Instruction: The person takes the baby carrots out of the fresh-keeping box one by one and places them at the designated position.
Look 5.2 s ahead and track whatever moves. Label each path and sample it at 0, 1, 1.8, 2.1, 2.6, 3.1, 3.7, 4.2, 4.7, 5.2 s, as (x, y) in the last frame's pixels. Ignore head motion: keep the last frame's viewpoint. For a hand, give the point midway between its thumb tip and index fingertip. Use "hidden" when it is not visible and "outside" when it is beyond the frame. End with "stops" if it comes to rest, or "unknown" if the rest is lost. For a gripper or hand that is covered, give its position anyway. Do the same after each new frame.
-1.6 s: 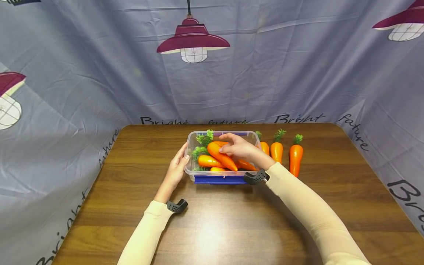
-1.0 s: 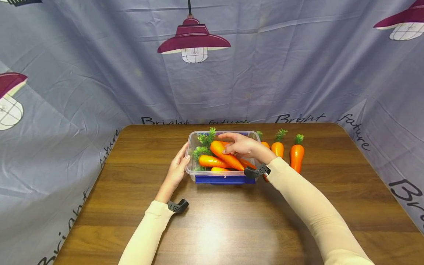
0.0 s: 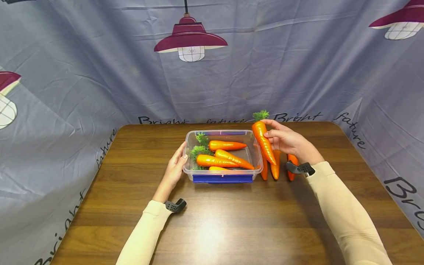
orange toy carrot: (264, 141) (305, 154) (302, 158) (297, 158) (298, 158) (301, 159) stops
right hand: (267, 129) (312, 142) (307, 147) (304, 147) (305, 146) (307, 146) (313, 142) (290, 127) (247, 129) (228, 141)

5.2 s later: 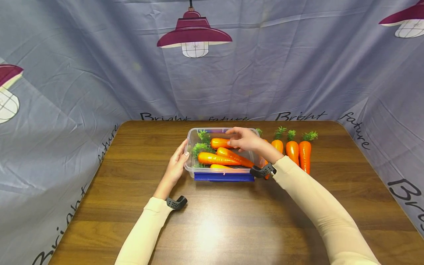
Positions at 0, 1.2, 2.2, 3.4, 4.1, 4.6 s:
orange toy carrot: (235, 157) (231, 157) (232, 153) (242, 138) (273, 136) (298, 141)
right hand: (231, 139) (232, 155) (232, 149) (246, 127) (278, 126) (305, 132)

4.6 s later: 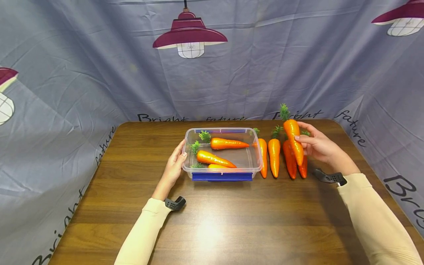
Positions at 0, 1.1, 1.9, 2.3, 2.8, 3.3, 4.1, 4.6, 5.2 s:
orange toy carrot: (294, 140) (321, 154) (311, 158) stops
right hand: (301, 130) (327, 144) (321, 149) (319, 149) (319, 148) (323, 146) (296, 127) (247, 125) (210, 145)

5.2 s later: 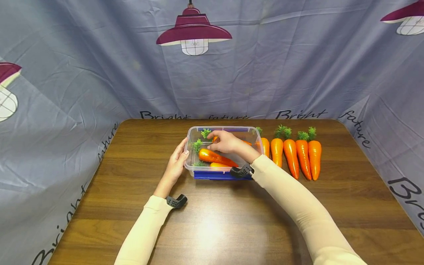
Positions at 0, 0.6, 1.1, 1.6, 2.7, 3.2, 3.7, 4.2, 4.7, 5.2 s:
orange toy carrot: (217, 158) (217, 157) (215, 158) (215, 158) (225, 139) (255, 131) (293, 134) (324, 145) (327, 152) (326, 158)
right hand: (212, 143) (208, 151) (207, 155) (207, 156) (219, 129) (253, 116) (294, 118) (329, 130) (336, 138) (334, 145)

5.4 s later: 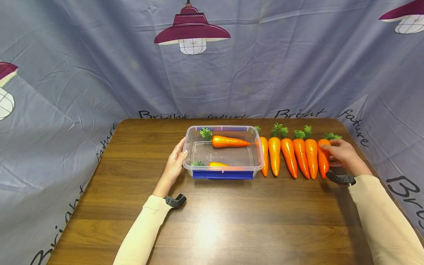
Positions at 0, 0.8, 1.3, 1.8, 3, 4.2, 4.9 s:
right hand: (333, 145) (336, 146) (336, 146) (339, 144) (257, 126) (218, 164) (217, 164)

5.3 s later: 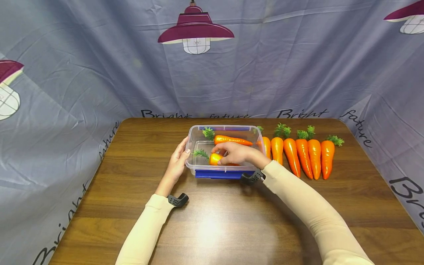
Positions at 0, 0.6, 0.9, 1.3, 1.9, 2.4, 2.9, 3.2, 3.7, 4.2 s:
yellow-orange toy carrot: (224, 161) (230, 148) (235, 140) (253, 131) (280, 134) (294, 158) (295, 184) (294, 191) (294, 193) (288, 193)
right hand: (219, 158) (226, 138) (234, 125) (257, 113) (285, 120) (300, 142) (298, 167) (297, 174) (297, 177) (301, 176)

